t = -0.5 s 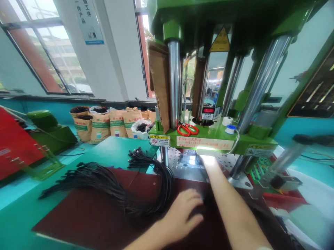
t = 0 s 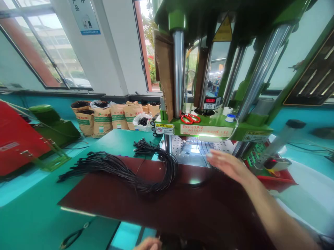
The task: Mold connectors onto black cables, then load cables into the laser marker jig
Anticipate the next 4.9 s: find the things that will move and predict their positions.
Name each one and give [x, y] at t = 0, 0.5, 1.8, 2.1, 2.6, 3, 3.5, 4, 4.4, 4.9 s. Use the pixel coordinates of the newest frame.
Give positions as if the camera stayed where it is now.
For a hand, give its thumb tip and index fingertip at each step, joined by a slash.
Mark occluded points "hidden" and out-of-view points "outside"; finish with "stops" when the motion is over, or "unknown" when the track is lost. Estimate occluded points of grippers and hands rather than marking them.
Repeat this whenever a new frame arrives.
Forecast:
large bundle of black cables: [133, 182] [133, 182] [133, 182] [133, 182] [133, 182] [133, 182] [136, 176] [136, 178] [138, 184] [142, 185]
thin black tie wire: [138, 174] [138, 174] [138, 174] [138, 174] [138, 174] [142, 168] [131, 164] [118, 160] [107, 156] [119, 182]
right hand: [210, 149]/[207, 148] [271, 247]/[272, 225] unknown

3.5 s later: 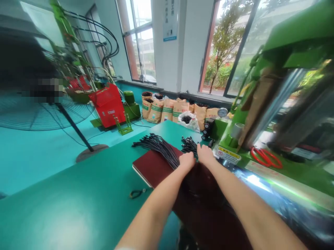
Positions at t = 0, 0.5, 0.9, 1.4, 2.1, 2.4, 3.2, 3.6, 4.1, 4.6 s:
large bundle of black cables: [185, 174] [183, 175] [186, 182] [188, 185] [200, 193] [204, 194] [206, 199] stops
thin black tie wire: [180, 159] [171, 150] [165, 144] [168, 169] [158, 171] stops
left hand: [195, 158]/[192, 157] [194, 158]/[193, 157] [168, 146]/[167, 142] [171, 155]/[170, 151] [211, 189]/[213, 188] [218, 187]/[217, 187] [221, 179]/[223, 173] [208, 161]/[210, 161] [212, 158]/[216, 157] [202, 155]/[206, 156]
right hand: [200, 155]/[199, 145] [202, 149]/[202, 146] [201, 146]/[201, 140] [200, 150]/[199, 147] [193, 142]/[188, 130] [212, 135]/[206, 124] [216, 143]/[215, 133] [202, 148]/[199, 144] [192, 148]/[184, 141] [206, 161]/[202, 135]

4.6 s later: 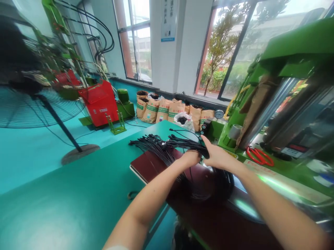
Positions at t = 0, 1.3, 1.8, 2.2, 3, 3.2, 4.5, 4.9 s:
large bundle of black cables: [206, 194] [202, 194] [195, 190] [185, 181] [184, 182] [187, 183] stops
right hand: [206, 160]/[202, 135] [205, 145]/[204, 142] [201, 145]/[201, 143] [201, 153]/[200, 151] [199, 158]/[198, 152] [201, 166]/[197, 159] outside outside

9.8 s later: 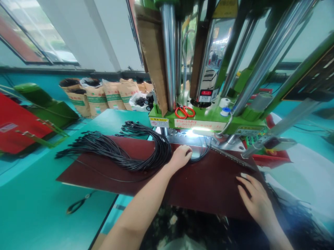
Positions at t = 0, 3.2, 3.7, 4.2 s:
small bunch of four black cables: [207, 151] [203, 140] [203, 139] [203, 144]
left hand: [190, 152]/[192, 154] [205, 135]/[201, 131] stops

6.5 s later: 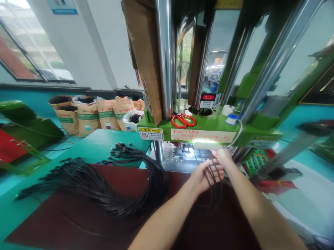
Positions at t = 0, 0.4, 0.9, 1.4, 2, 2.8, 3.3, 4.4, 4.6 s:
small bunch of four black cables: [214, 177] [212, 190] [205, 202] [195, 177] [193, 172] [198, 178] [198, 178] [203, 181] [202, 178]
long metal jig bar: [206, 154] [207, 153] [233, 196] [228, 195] [215, 190] [215, 190] [215, 190] hidden hidden
left hand: [210, 160]/[217, 162] [220, 189]/[223, 198] [214, 198]/[218, 200] [201, 166]/[201, 164] [198, 163]/[199, 167] [201, 166]/[204, 173] [198, 166]/[203, 172] [208, 174]/[213, 181] [205, 172]/[206, 180]
right hand: [215, 140]/[214, 146] [218, 146]/[217, 149] [251, 195]/[248, 195] [247, 202]/[244, 196] [196, 158]/[199, 164] [192, 162]/[197, 166] [192, 162]/[197, 164] [189, 169]/[189, 169] [191, 168]/[193, 171]

